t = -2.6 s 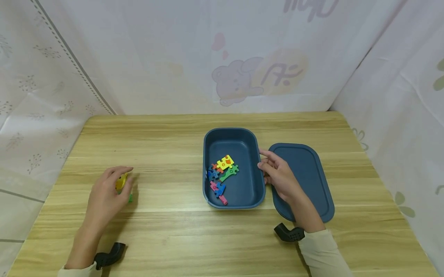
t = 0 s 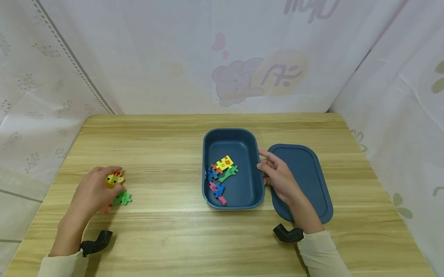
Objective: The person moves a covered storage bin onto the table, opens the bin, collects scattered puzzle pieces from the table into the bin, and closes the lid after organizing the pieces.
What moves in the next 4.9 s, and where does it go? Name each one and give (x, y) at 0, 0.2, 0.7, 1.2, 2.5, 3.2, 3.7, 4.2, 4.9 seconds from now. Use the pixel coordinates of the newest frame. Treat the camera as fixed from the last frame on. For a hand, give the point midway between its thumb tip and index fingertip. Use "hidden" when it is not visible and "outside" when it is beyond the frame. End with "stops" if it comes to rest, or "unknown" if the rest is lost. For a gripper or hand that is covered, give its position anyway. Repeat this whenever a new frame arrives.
yellow giraffe-head puzzle piece: (114, 179) (112, 177) (112, 173) (118, 166) (149, 144) (159, 143) (172, 144) (182, 146) (194, 151)
left hand: (129, 178) (129, 177) (129, 173) (132, 166) (162, 144) (171, 144) (183, 146) (190, 145) (202, 150)

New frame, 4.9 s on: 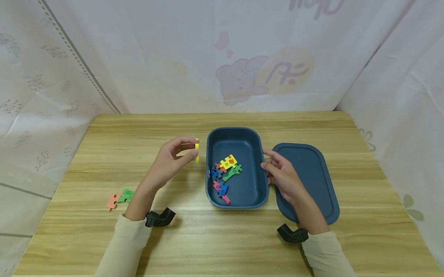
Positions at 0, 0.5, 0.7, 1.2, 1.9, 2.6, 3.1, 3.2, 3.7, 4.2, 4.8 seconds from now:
yellow giraffe-head puzzle piece: (197, 150) (206, 154) (208, 154) (215, 157) (223, 172) (241, 188) stops
left hand: (206, 149) (214, 153) (216, 154) (226, 160) (229, 164) (223, 161) (215, 159) (213, 159) (194, 168) (179, 176) (158, 185)

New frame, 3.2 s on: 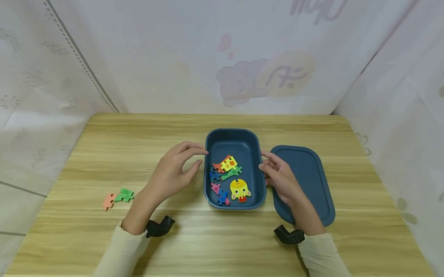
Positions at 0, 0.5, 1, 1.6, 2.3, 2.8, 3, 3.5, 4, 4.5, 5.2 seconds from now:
green puzzle piece: (126, 195) (126, 195) (126, 195) (126, 195) (126, 195) (126, 197) (126, 197) (126, 197) (126, 191) (128, 182) (138, 171)
left hand: (212, 159) (193, 168) (178, 175) (156, 184) (143, 190) (142, 195) (141, 195) (142, 197) (142, 190) (142, 182) (153, 171)

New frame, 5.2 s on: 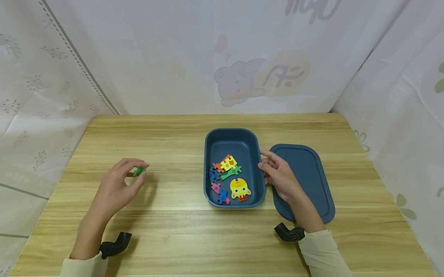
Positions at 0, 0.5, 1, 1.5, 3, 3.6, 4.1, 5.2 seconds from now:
green puzzle piece: (138, 172) (143, 164) (151, 158) (156, 153) (177, 151) (188, 156) (194, 158) (210, 161)
left hand: (153, 172) (158, 166) (166, 160) (170, 155) (192, 153) (204, 159) (209, 160) (222, 170)

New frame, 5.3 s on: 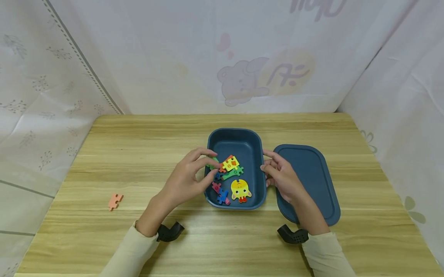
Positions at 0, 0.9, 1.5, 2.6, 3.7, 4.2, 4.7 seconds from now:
green puzzle piece: (213, 162) (221, 169) (227, 183) stops
left hand: (225, 171) (231, 176) (225, 174) (193, 171) (156, 180) (145, 180) (138, 185)

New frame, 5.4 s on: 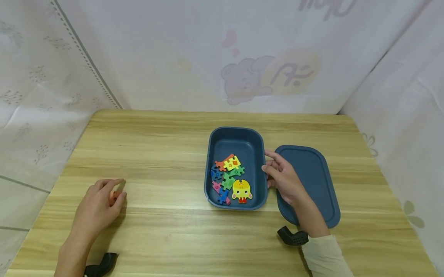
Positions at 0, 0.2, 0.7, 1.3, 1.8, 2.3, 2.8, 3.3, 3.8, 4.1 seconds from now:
salmon-orange puzzle piece: (114, 198) (112, 198) (108, 199) (105, 199) (104, 196) (107, 190) (114, 178) (123, 165) (129, 158) (134, 154)
left hand: (131, 189) (128, 190) (124, 195) (120, 198) (118, 196) (120, 191) (126, 179) (133, 166) (141, 160) (146, 156)

